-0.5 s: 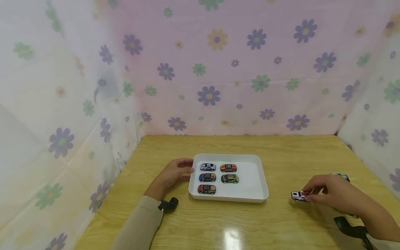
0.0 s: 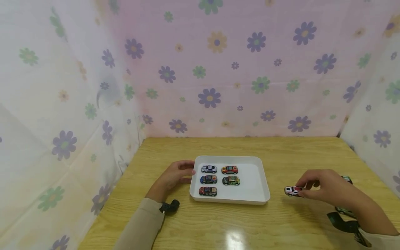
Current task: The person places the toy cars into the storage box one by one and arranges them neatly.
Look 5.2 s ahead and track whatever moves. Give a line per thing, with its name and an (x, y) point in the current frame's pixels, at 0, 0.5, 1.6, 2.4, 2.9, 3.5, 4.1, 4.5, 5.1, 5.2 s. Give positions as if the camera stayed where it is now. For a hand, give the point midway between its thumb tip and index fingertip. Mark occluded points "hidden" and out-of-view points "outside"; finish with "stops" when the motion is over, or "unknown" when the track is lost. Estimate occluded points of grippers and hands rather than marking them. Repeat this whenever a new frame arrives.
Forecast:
white and red toy car: (295, 192) (285, 187) (259, 177) (245, 183) (240, 186) (235, 189) (233, 190) stops
right hand: (293, 191) (283, 186) (256, 176) (241, 183) (236, 186) (231, 189) (229, 190) stops

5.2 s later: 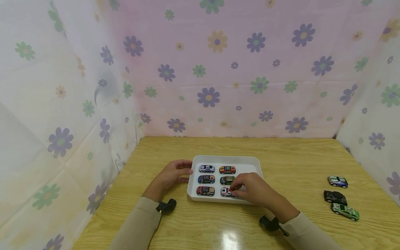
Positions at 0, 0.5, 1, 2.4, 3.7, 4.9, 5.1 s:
right hand: (227, 192) (228, 190) (235, 182) (290, 167) (336, 175) (336, 179) (337, 180)

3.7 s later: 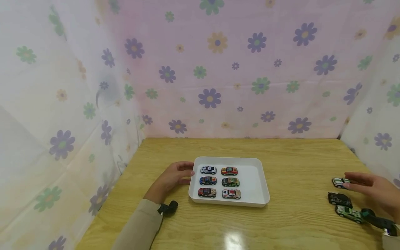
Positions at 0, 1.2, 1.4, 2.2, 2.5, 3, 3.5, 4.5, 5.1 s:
white, blue and green toy car: (342, 183) (343, 185) (344, 185) (345, 183) (345, 179) (336, 170) (323, 164) (299, 156) (282, 156)
right hand: (340, 176) (341, 181) (342, 181) (346, 178) (345, 174) (334, 167) (322, 161) (297, 154) (280, 154)

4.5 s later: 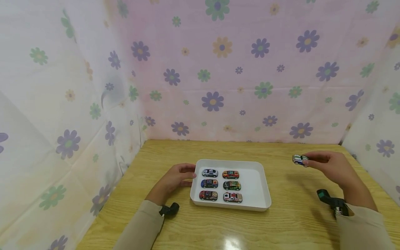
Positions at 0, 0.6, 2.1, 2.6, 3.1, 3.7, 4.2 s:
white, blue and green toy car: (301, 160) (284, 160) (256, 166) (253, 171) (253, 174) stops
right hand: (299, 158) (282, 158) (252, 164) (249, 169) (248, 171) stops

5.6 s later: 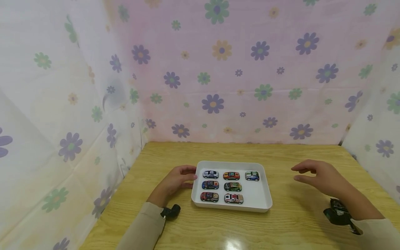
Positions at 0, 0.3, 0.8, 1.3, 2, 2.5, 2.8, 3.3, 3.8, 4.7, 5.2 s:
black toy car: (339, 205) (339, 205) (339, 205) (339, 205) (339, 205) (343, 206) (342, 206) (341, 205) (338, 204) (331, 201) (323, 198)
green and white toy car: (352, 220) (352, 220) (352, 220) (352, 220) (352, 220) (352, 220) (352, 220) (352, 220) (348, 219) (340, 216) (336, 214)
right hand: (287, 173) (299, 175) (321, 182) (333, 188) (332, 196) (336, 200) (337, 201) (335, 203) (333, 203) (328, 199) (319, 195)

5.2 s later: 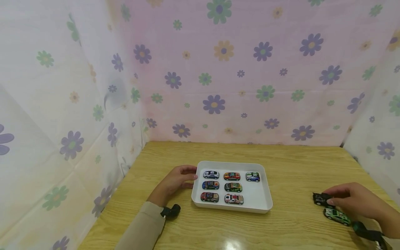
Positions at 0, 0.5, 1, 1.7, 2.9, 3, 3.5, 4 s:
black toy car: (324, 200) (318, 192) (313, 183) (296, 171) (268, 172) (266, 173) (259, 175) (255, 179)
right hand: (320, 197) (315, 189) (310, 179) (295, 168) (266, 169) (264, 170) (258, 174) (254, 177)

